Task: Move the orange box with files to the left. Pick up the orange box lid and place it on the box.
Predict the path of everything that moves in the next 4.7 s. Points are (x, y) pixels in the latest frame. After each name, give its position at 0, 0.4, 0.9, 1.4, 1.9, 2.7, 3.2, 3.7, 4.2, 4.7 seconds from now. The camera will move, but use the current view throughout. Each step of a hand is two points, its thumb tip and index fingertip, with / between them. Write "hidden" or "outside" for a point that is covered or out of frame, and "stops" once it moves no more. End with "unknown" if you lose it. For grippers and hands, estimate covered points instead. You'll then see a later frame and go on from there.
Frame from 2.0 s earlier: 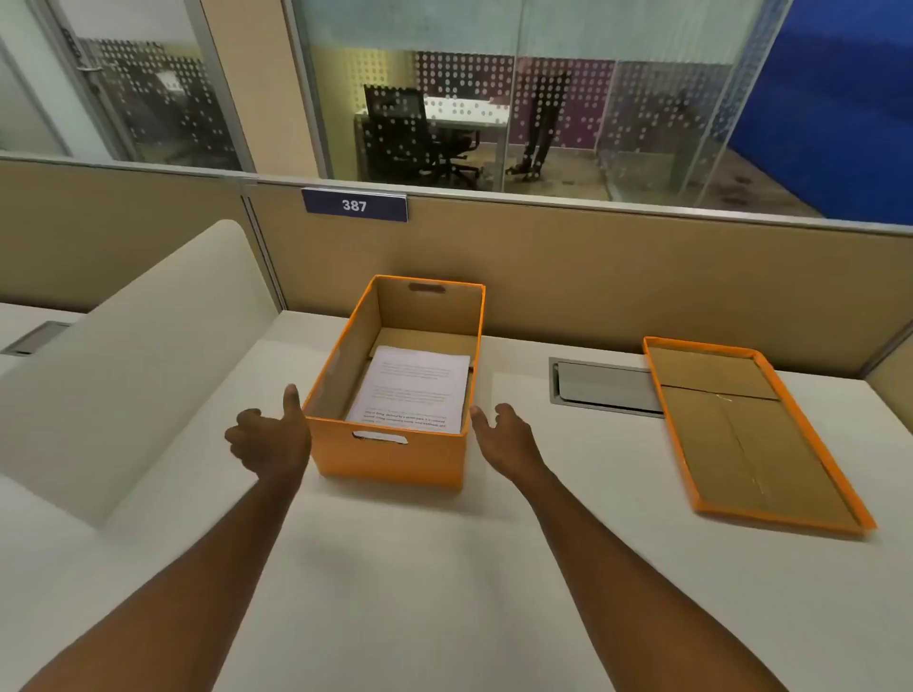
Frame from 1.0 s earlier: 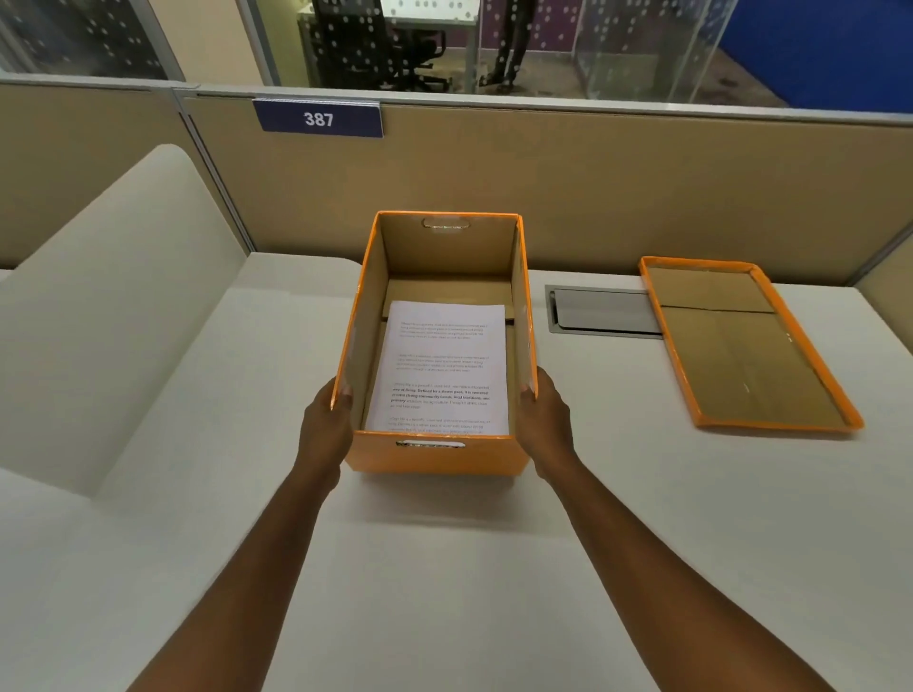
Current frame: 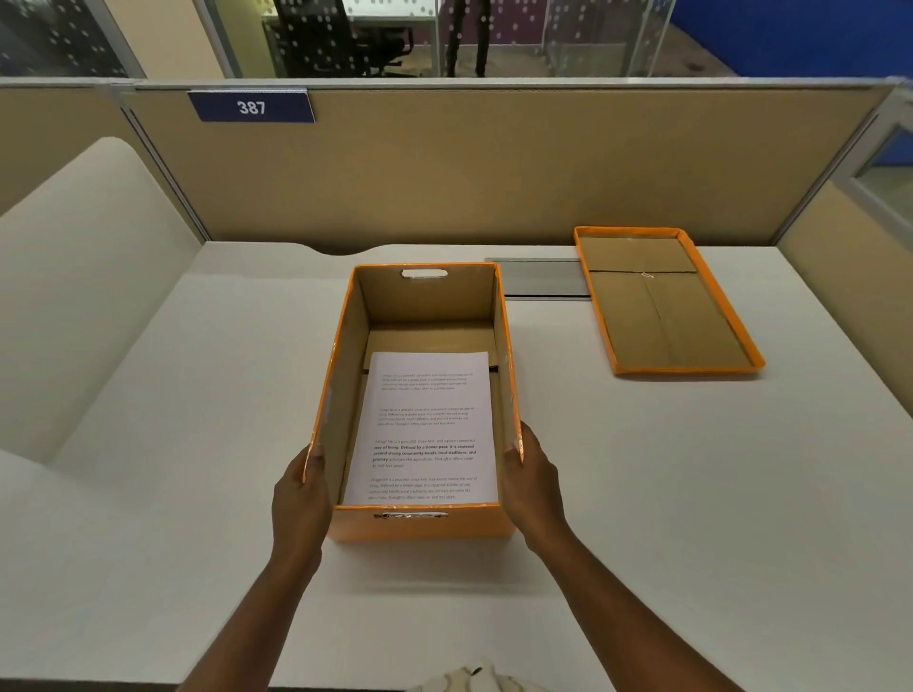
orange box lid: (663, 300) (663, 300) (663, 300) (663, 303) (651, 308) (680, 324) (618, 290) (570, 268) (460, 334) (432, 345)
left hand: (315, 446)/(325, 439) (370, 436)/(345, 419) (609, 362)/(582, 376) (624, 333)/(610, 348) (604, 361)/(603, 358) (639, 351)/(598, 343) (777, 288)/(695, 302) (572, 291)/(548, 244) (383, 331)/(360, 309) (343, 365)/(312, 331)
right hand: (512, 441)/(521, 417) (525, 425)/(538, 420) (641, 391)/(654, 395) (734, 341)/(758, 345) (746, 349)/(758, 354) (822, 378)/(814, 367) (724, 369)/(732, 349) (676, 355)/(696, 349) (567, 395)/(569, 400) (517, 409)/(527, 405)

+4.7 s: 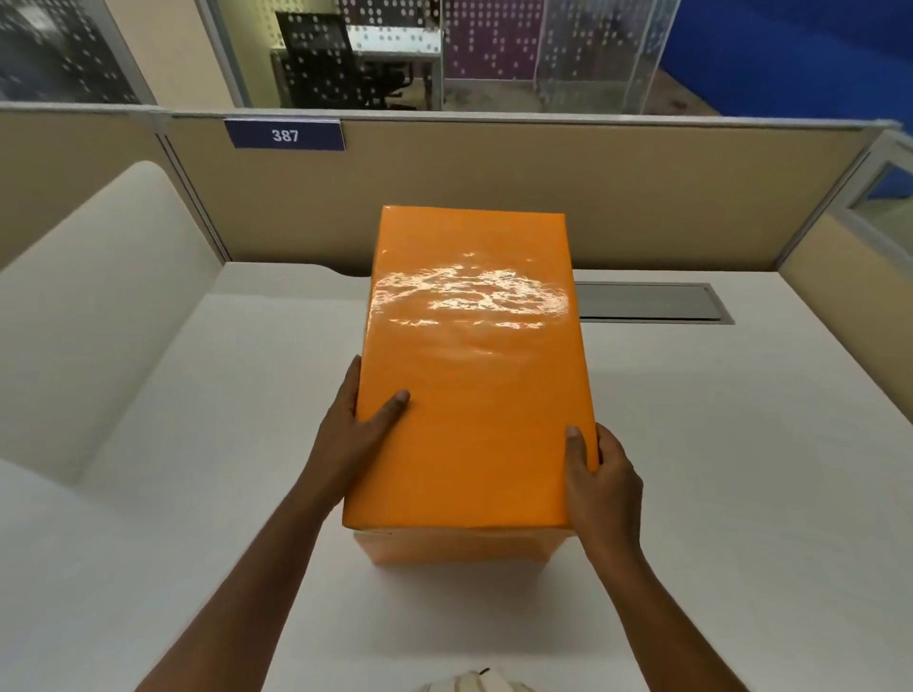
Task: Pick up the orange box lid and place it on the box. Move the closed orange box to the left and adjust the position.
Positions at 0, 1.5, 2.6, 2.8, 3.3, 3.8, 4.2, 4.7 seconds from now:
orange box lid: (472, 364) (460, 385) (458, 397) (455, 401) (456, 406) (460, 401) stops
left hand: (406, 382)/(366, 350) (410, 392)/(384, 377) (372, 439)/(360, 482) (375, 451)/(367, 493) (382, 468)/(361, 513) (382, 460)/(345, 448) (394, 373)/(363, 355) (402, 371)/(375, 341)
right hand: (574, 426)/(578, 422) (551, 407)/(579, 392) (539, 444)/(573, 451) (539, 457)/(561, 466) (539, 488)/(567, 463) (539, 477)/(573, 439) (519, 386)/(549, 355) (511, 355)/(533, 357)

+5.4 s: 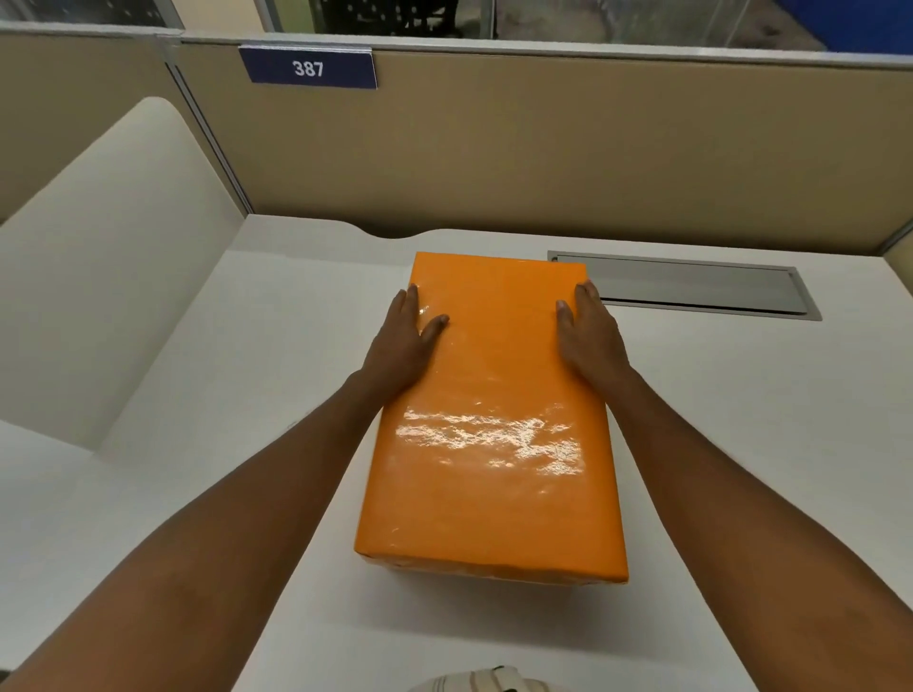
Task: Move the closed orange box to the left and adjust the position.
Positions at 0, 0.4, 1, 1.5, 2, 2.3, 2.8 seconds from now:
orange cardboard box: (485, 578) (485, 578) (495, 587) (407, 508) (268, 361) (232, 339) (227, 335)
orange box lid: (495, 404) (497, 409) (501, 418) (424, 349) (277, 224) (238, 213) (233, 220)
left hand: (445, 313)/(408, 285) (404, 350)/(386, 355) (393, 450)/(391, 420) (322, 373)/(320, 344) (170, 249)/(192, 247) (142, 244)/(162, 240) (130, 254)/(153, 246)
right hand: (563, 304)/(587, 285) (594, 388)/(615, 374) (625, 457)/(606, 426) (527, 386)/(530, 369) (365, 257)/(373, 249) (316, 243)/(337, 240) (306, 244)/(325, 241)

